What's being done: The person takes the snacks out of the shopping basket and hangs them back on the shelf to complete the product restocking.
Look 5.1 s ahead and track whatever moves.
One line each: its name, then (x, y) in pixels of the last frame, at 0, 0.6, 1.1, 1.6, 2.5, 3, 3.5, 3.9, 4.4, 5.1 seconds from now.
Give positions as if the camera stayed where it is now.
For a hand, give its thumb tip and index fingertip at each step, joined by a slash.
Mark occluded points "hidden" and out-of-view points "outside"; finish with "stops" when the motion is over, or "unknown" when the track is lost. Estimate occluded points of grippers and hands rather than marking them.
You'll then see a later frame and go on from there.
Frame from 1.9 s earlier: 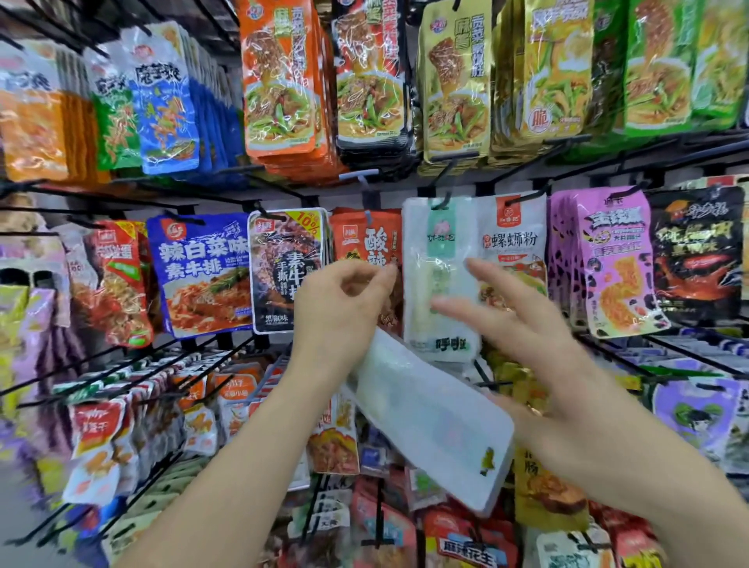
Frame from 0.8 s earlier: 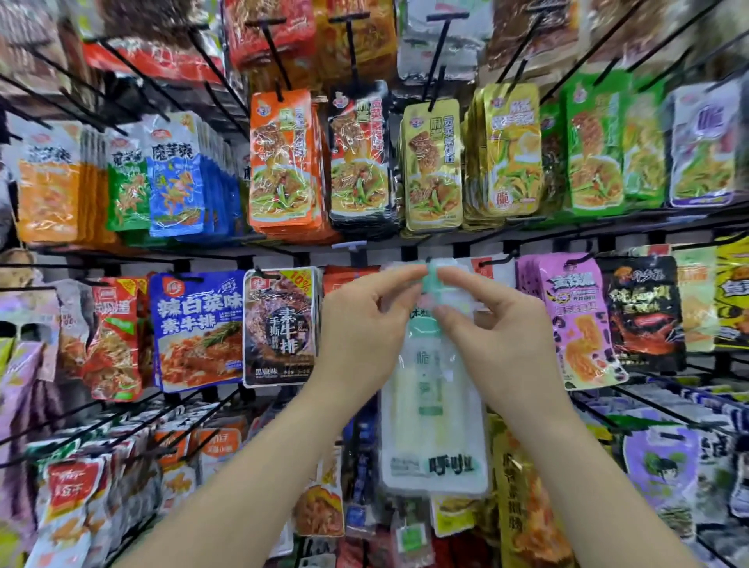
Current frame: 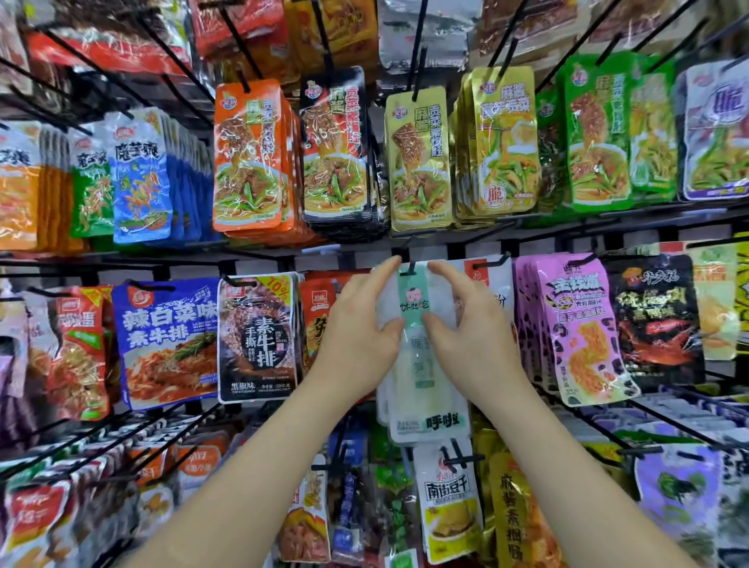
translucent bamboo shoot snack packet: (421, 354) (411, 327) (411, 337) (414, 346) hidden hidden hidden hidden hidden hidden
left hand: (402, 315)/(396, 254) (423, 354)/(393, 284) (431, 406)/(395, 310) (401, 392)/(396, 331) unknown
right hand: (423, 308)/(427, 256) (420, 334)/(440, 266) (420, 399)/(432, 301) (462, 380)/(454, 333) unknown

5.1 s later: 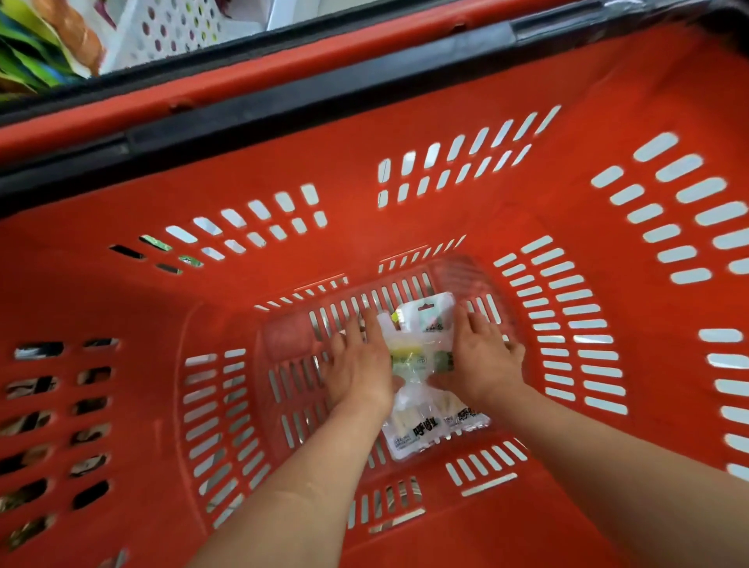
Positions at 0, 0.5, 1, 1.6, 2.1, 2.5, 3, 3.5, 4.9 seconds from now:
translucent bamboo shoot snack packet: (412, 422) (412, 422) (402, 395) hidden hidden hidden hidden hidden hidden
translucent pickled pepper snack packet: (418, 343) (398, 342) (387, 362) hidden hidden hidden hidden hidden hidden
translucent pickled pepper snack packet: (421, 372) (421, 372) (439, 426) hidden hidden hidden hidden hidden hidden
left hand: (401, 378)/(363, 305) (373, 369)/(352, 321) (360, 393)/(348, 383) unknown
right hand: (425, 371)/(458, 300) (412, 350)/(423, 338) (441, 364)/(433, 354) unknown

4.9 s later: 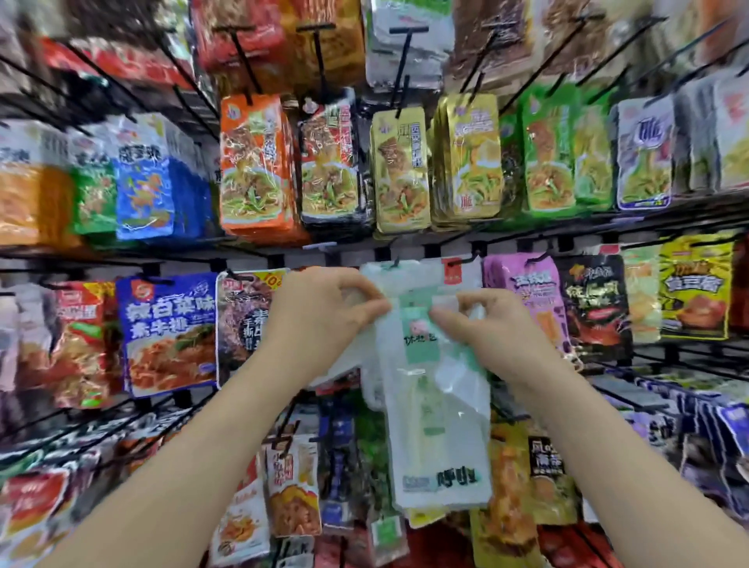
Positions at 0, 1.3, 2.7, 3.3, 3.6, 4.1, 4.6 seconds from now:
translucent bamboo shoot snack packet: (435, 404) (410, 336) hidden hidden hidden hidden hidden
translucent pickled pepper snack packet: (345, 357) (305, 360) (404, 356) (397, 343) (402, 336) (396, 322) (395, 330)
translucent pickled pepper snack packet: (462, 377) (442, 358) (449, 353) (440, 344) (456, 357) (436, 377) (453, 352)
left hand: (394, 300)/(385, 296) (315, 317)/(341, 315) (391, 297)/(388, 263) (393, 285)/(390, 251) (409, 338)/(388, 274) (412, 352)/(381, 282) (421, 362)/(377, 290)
right hand: (423, 309)/(433, 326) (402, 284)/(428, 273) (411, 274)/(413, 295) (415, 268)/(423, 293) (422, 274)/(438, 282) (399, 317)/(410, 318) (453, 245)/(436, 289)

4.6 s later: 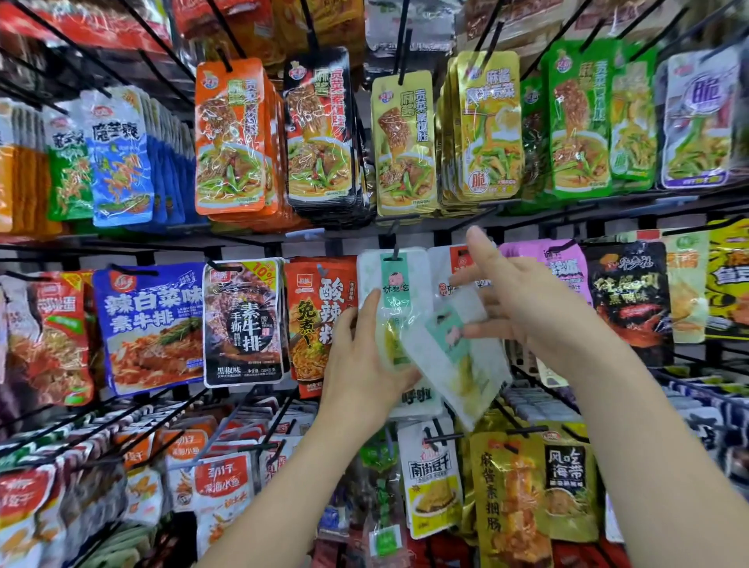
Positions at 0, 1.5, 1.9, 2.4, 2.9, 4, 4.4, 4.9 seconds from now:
translucent pickled pepper snack packet: (459, 357) (402, 333) (404, 314) (397, 318) (351, 332) hidden hidden hidden
left hand: (425, 364)/(377, 283) (380, 282)/(383, 244) (421, 346)/(372, 274) (392, 366)/(368, 275) (385, 362)/(361, 296) unknown
right hand: (460, 232)/(442, 282) (409, 269)/(406, 234) (401, 324)/(439, 263) (391, 331)/(411, 271) (436, 351)/(441, 298) unknown

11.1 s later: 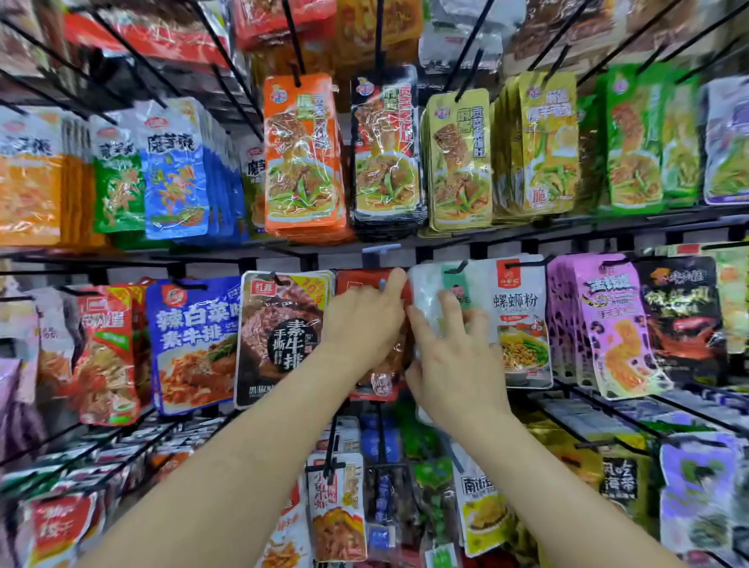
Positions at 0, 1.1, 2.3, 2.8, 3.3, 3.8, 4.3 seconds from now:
translucent pickled pepper snack packet: (445, 299) (446, 318) (452, 309) (455, 346) (454, 336) (461, 343) (458, 349)
left hand: (395, 299)/(396, 270) (404, 343)/(357, 288) (353, 343)/(358, 272) (443, 360)/(417, 301) (466, 386)/(436, 298) (493, 402)/(464, 306) (609, 374)/(596, 307)
right hand: (415, 370)/(422, 310) (412, 347)/(463, 286) (414, 321)/(431, 285) (443, 347)/(502, 284) (462, 337)/(492, 282) (514, 344)/(523, 298) (599, 321)/(626, 285)

